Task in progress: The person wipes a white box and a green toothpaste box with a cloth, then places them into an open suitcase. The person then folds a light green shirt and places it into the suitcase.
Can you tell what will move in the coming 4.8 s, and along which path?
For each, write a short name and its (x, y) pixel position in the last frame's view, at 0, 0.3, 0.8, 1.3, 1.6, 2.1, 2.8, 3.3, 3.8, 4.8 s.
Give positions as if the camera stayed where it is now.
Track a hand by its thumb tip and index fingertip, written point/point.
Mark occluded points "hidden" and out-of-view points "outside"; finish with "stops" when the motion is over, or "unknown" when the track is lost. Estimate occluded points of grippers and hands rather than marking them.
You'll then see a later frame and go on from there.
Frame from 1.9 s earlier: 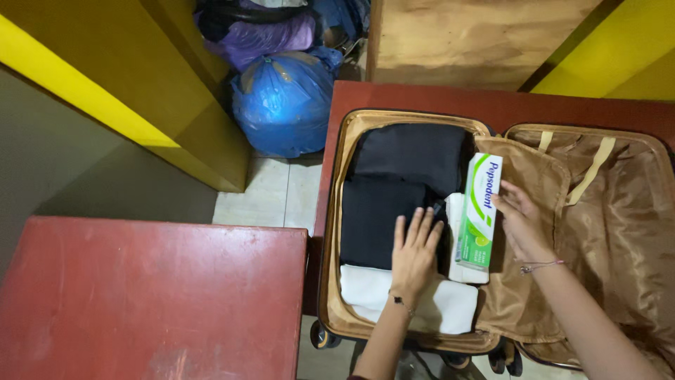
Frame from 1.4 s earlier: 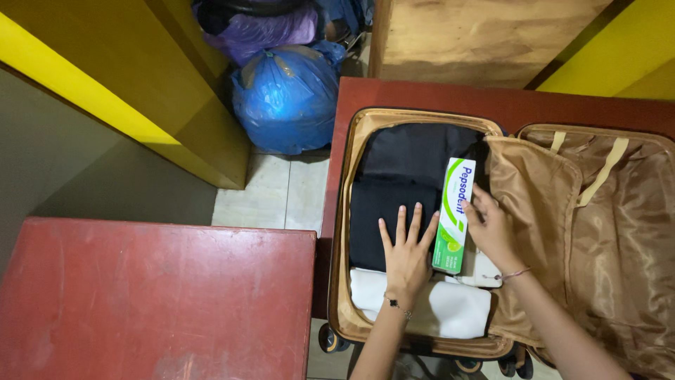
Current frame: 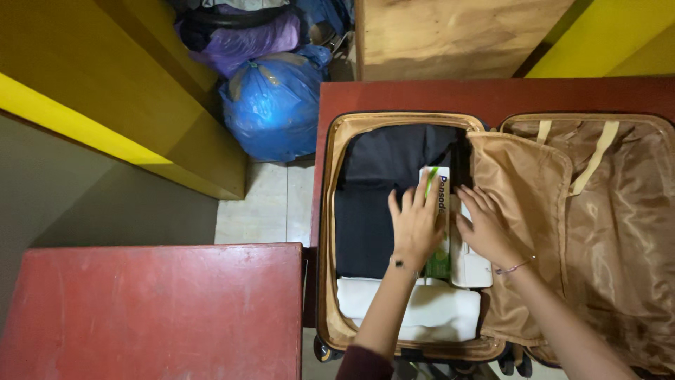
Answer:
green and white toothpaste box: (438, 222) (437, 235) (430, 221) (384, 218) (383, 266) (397, 279) (393, 272) (386, 267) (391, 273) (385, 266)
left hand: (442, 215)/(435, 176) (447, 216)/(436, 173) (437, 181)/(428, 160) (343, 187)/(333, 191) (336, 248)/(327, 246) (370, 280)/(348, 266) (356, 280)/(371, 269) (369, 276)/(376, 268) (371, 280)/(380, 268) (364, 272)/(375, 258)
right hand: (455, 215)/(457, 188) (453, 230)/(453, 202) (411, 250)/(443, 200) (406, 246)/(404, 206) (408, 291)/(399, 252) (422, 292)/(409, 269) (419, 286)/(409, 270) (410, 275)/(412, 258) (437, 284)/(412, 258) (427, 273)/(428, 267)

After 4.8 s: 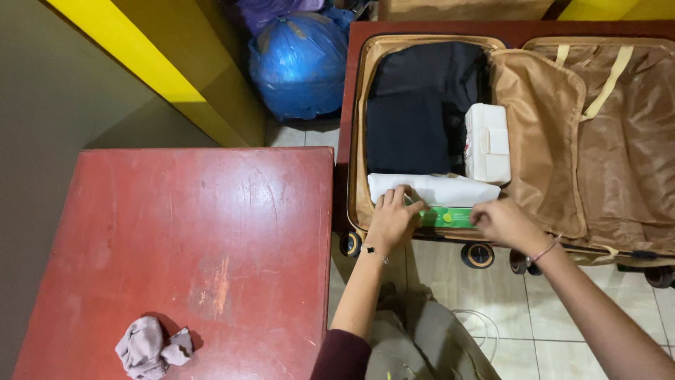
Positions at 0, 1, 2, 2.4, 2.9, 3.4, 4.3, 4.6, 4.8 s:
green and white toothpaste box: (435, 216) (439, 216) (437, 215) (438, 210) (444, 216) (449, 212) (442, 226) stops
left hand: (415, 221)/(426, 207) (422, 224)/(421, 224) (401, 219)/(396, 207) (405, 208)/(395, 206) (439, 233)/(443, 217) (445, 225)/(442, 220) (435, 218)/(412, 182) (431, 218)/(413, 186) (431, 226)/(415, 195)
right hand: (475, 224)/(476, 219) (461, 234)/(463, 228) (485, 229)/(487, 222) (488, 222)/(489, 215) (472, 236)/(469, 215) (480, 223)/(477, 214) (455, 233)/(460, 191) stops

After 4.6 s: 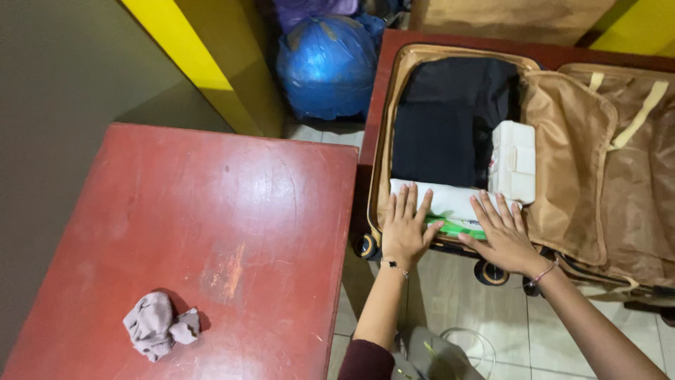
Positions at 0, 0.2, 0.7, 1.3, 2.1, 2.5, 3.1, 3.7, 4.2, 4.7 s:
small mauve cloth: (158, 325) (158, 325) (158, 325) (158, 325) (158, 325) (143, 341) (153, 206) (127, 185) stops
left hand: (443, 221)/(428, 188) (442, 229)/(429, 197) (413, 255)/(399, 225) (244, 368)/(212, 365) outside outside outside outside outside outside
right hand: (465, 240)/(476, 199) (465, 241)/(476, 199) (460, 230)/(472, 191) (360, 261)/(346, 229) (225, 369)/(187, 352) (186, 368)/(145, 379) (186, 247)/(188, 226) (156, 346)/(118, 329) outside outside

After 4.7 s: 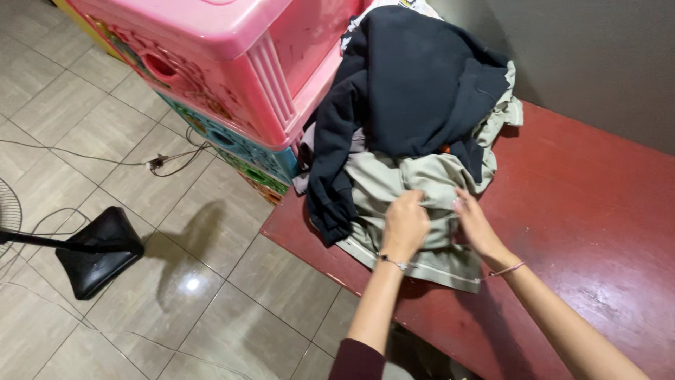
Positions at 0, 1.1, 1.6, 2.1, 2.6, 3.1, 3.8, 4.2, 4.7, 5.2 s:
light green shirt: (417, 195) (593, 269) (608, 276) (624, 283) outside (673, 289) (674, 293) outside outside (649, 299)
left hand: (418, 206)/(421, 196) (471, 213)/(470, 183) (554, 268)/(550, 239) (562, 280)/(551, 268) outside/(664, 318) (615, 273)/(626, 259) (661, 301)/outside outside outside (613, 267)/(599, 262)
right hand: (457, 201)/(455, 191) outside (656, 344)/outside outside outside outside outside outside outside outside

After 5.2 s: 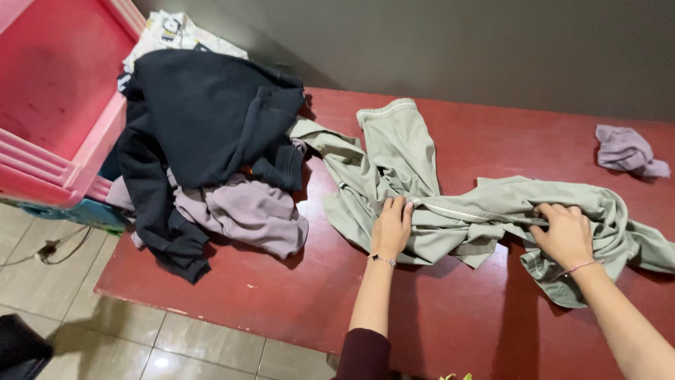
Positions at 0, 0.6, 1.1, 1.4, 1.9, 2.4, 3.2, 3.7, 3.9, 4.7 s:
light green shirt: (464, 216) (436, 265) (424, 306) (441, 299) (454, 285) (453, 254) (437, 214) (435, 214) (444, 214) (487, 228)
left hand: (410, 203)/(405, 203) (391, 259)/(377, 247) (367, 268)/(355, 263) (397, 244)/(388, 255) (415, 218)/(416, 186) (419, 181)/(400, 175) (449, 171)/(437, 152) (413, 243)/(405, 216) (418, 246)/(405, 220) (429, 212)/(426, 182)
right hand: (532, 228)/(538, 213) (510, 288)/(512, 267) (515, 306)/(516, 291) (578, 266)/(568, 267) (568, 246)/(572, 223) (573, 208)/(576, 207) (497, 166)/(528, 128) (457, 248)/(480, 224) (481, 244)/(493, 215) (489, 254)/(522, 242)

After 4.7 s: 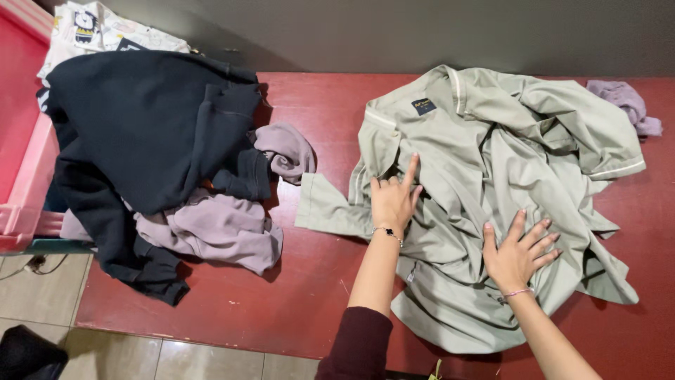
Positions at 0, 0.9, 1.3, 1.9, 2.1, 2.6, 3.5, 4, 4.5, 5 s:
light green shirt: (485, 201) (440, 209) (440, 210) (458, 229) (450, 233) (458, 245) (479, 216) (489, 192) (479, 182) (427, 169)
left hand: (420, 188)/(414, 154) (337, 211)/(317, 221) (324, 224)/(295, 227) (325, 259)/(333, 241) (323, 263)/(326, 251) (308, 251)/(303, 228) (347, 265)/(350, 252) (363, 143)/(352, 128) (373, 196)/(369, 169) (315, 206)/(312, 172)
right hand: (487, 228)/(524, 211) (482, 212)/(499, 182) (506, 260)/(524, 231) (443, 319)/(456, 308) (415, 348)/(427, 328) (575, 337)/(579, 325) (622, 269)/(630, 259) outside (555, 220)/(590, 201) (532, 187)/(534, 176)

